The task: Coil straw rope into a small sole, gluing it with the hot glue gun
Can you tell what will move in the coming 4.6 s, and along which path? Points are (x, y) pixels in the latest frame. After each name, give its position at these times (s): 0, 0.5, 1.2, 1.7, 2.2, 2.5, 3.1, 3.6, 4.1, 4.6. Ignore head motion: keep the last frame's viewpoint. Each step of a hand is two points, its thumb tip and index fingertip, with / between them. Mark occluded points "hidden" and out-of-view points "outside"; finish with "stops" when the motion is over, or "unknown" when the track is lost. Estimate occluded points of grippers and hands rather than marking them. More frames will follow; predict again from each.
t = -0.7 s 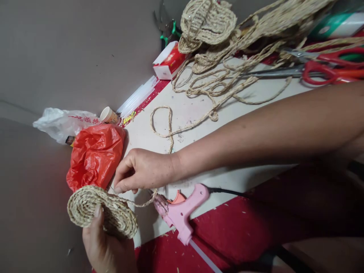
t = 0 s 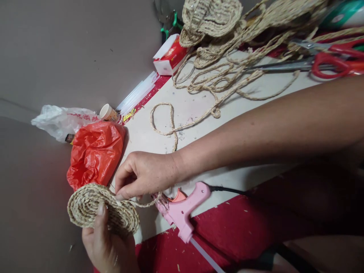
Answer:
coiled straw sole: (103, 208) (113, 204) (106, 192) (108, 198) (105, 192) (112, 192) (114, 191) (105, 197) (91, 205) (97, 202)
braided straw rope: (146, 205) (152, 202) (147, 195) (151, 200) (150, 193) (152, 193) (152, 195) (148, 195) (167, 147) (136, 185)
left hand: (102, 203)/(102, 196) (108, 197)/(107, 189) (110, 196)/(105, 189) (112, 199)/(107, 192) (94, 207)/(104, 198) (107, 198)/(110, 193) (109, 197)/(115, 195) (114, 193)/(113, 185) (96, 200)/(91, 189) (100, 196)/(98, 190)
right hand: (117, 200)/(121, 202) (124, 196)/(128, 199) (115, 188)/(122, 188) (116, 196)/(128, 193) (111, 190)/(121, 181) (116, 187)/(126, 184) (117, 188)/(127, 184) (113, 193)/(119, 192) (123, 203)/(118, 199) (126, 195)/(113, 191)

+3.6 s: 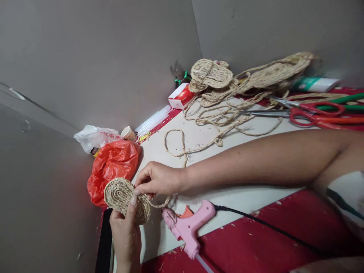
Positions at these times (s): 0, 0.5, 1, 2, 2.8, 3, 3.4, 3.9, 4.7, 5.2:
coiled straw sole: (126, 199) (114, 205) (118, 205) (109, 209) (117, 210) (118, 210) (121, 211) (124, 211) (123, 211) (120, 210)
pink hot glue gun: (189, 227) (189, 227) (189, 227) hidden (158, 197) (156, 196) (157, 198) (157, 199) stops
braided straw rope: (160, 206) (178, 166) (150, 196) (168, 167) stops
left hand: (133, 198)/(131, 193) (119, 201)/(114, 193) (121, 199)/(118, 195) (109, 204)/(106, 195) (116, 204)/(113, 197) (117, 205)/(114, 197) (119, 204)/(117, 197) (121, 204)/(119, 198) (120, 205)/(119, 197) (116, 204)/(115, 196)
right hand: (134, 196)/(138, 197) (140, 207)/(135, 204) (144, 201)/(132, 196) unknown

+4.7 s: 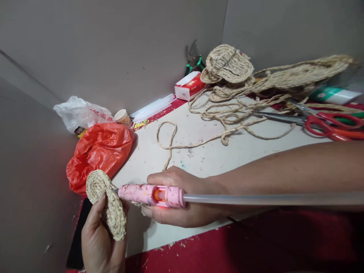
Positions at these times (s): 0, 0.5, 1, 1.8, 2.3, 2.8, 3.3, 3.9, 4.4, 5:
coiled straw sole: (107, 202) (104, 201) (102, 200) (101, 198) (101, 197) (85, 203) (102, 205) (114, 201) (121, 198) (120, 201)
pink hot glue gun: (153, 195) (154, 197) (153, 200) (153, 203) (153, 205) (164, 228) (176, 227) stops
braided straw rope: (169, 158) (169, 158) (169, 158) (169, 158) (169, 158) (169, 158) (169, 158) (161, 209) (164, 208) (161, 216)
left hand: (104, 195)/(104, 186) (100, 194)/(100, 184) (97, 193)/(97, 184) (95, 192)/(97, 185) (95, 190)/(98, 186) (83, 199)/(82, 198) (105, 200)/(102, 188) (118, 200)/(115, 191) (121, 196)/(116, 187) (119, 199)/(118, 186)
right hand: (151, 214)/(163, 203) (152, 218)/(165, 205) (152, 222)/(166, 207) (154, 225)/(167, 209) (152, 225)/(165, 210) (172, 229)/(167, 217) (140, 202)/(135, 199) (136, 208)/(162, 216) (136, 201)/(162, 216) (139, 203)/(152, 199)

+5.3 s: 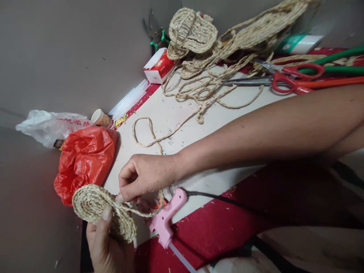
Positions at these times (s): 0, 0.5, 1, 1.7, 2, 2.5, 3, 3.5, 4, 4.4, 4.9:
coiled straw sole: (104, 212) (108, 211) (110, 207) (113, 205) (107, 207) (111, 208) (101, 208) (104, 207) (105, 206) (95, 212) (91, 216)
braided straw rope: (146, 215) (149, 214) (148, 212) (151, 213) (148, 212) (150, 214) (143, 209) (128, 206) (130, 211) (131, 211) (135, 201)
left hand: (104, 208)/(104, 200) (112, 206)/(110, 194) (112, 202)/(110, 195) (116, 202)/(112, 191) (109, 205)/(107, 194) (111, 204)/(111, 197) (99, 203)/(99, 196) (99, 201)/(101, 193) (101, 199)/(103, 193) (90, 207)/(92, 196) (85, 212)/(90, 202)
right hand: (117, 207)/(129, 200) (119, 210)/(129, 201) (119, 198)/(130, 196) (119, 202)/(131, 197) (120, 201)/(132, 196) (125, 206)/(136, 200) (129, 212)/(137, 208) (135, 208)/(132, 206) (137, 214)/(136, 211) (137, 217)/(133, 211) (126, 224)/(125, 208)

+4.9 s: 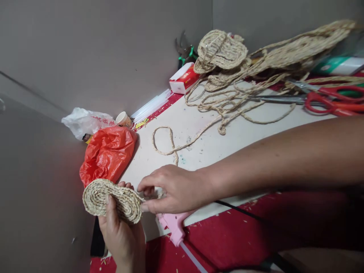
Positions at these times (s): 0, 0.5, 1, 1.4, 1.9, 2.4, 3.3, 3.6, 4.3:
coiled straw sole: (112, 200) (108, 183) (113, 208) (104, 207) (95, 208) (98, 199) (96, 195) (101, 190) (96, 197)
pink hot glue gun: (174, 224) (174, 224) (174, 224) (174, 224) (174, 224) (174, 224) (174, 224) (164, 209) (150, 208)
braided straw rope: (149, 197) (161, 194) (163, 201) (144, 193) (140, 188) (145, 193) (159, 160) stops
left hand: (109, 196)/(112, 189) (129, 176)/(122, 160) (102, 225)/(111, 184) (93, 224)/(98, 186) (86, 223)/(95, 185) (87, 214)/(98, 182) (85, 200)/(94, 182) (98, 190)/(101, 179) (92, 197)/(93, 193)
right hand: (144, 212)/(142, 200) (137, 208)/(141, 196) (138, 204)/(147, 208) (136, 210)/(151, 206) (146, 193)/(159, 197) (149, 201)/(161, 202) (196, 216)/(181, 215) (189, 203)/(174, 199) (155, 234)/(130, 221)

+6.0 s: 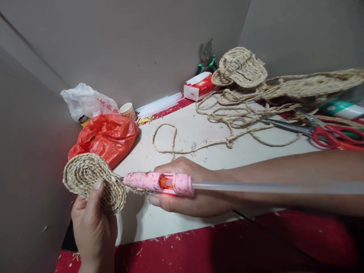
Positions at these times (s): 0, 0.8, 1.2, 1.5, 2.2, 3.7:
coiled straw sole: (94, 182) (93, 181) (98, 181) (99, 180) (103, 184) (107, 182)
pink hot glue gun: (160, 183) (161, 187) (161, 189) (162, 191) (164, 199) (164, 208)
left hand: (100, 181)/(96, 172) (96, 179)/(93, 176) (99, 176)/(99, 170) (100, 176)/(99, 169) (103, 180)/(104, 173) (107, 178)/(108, 173)

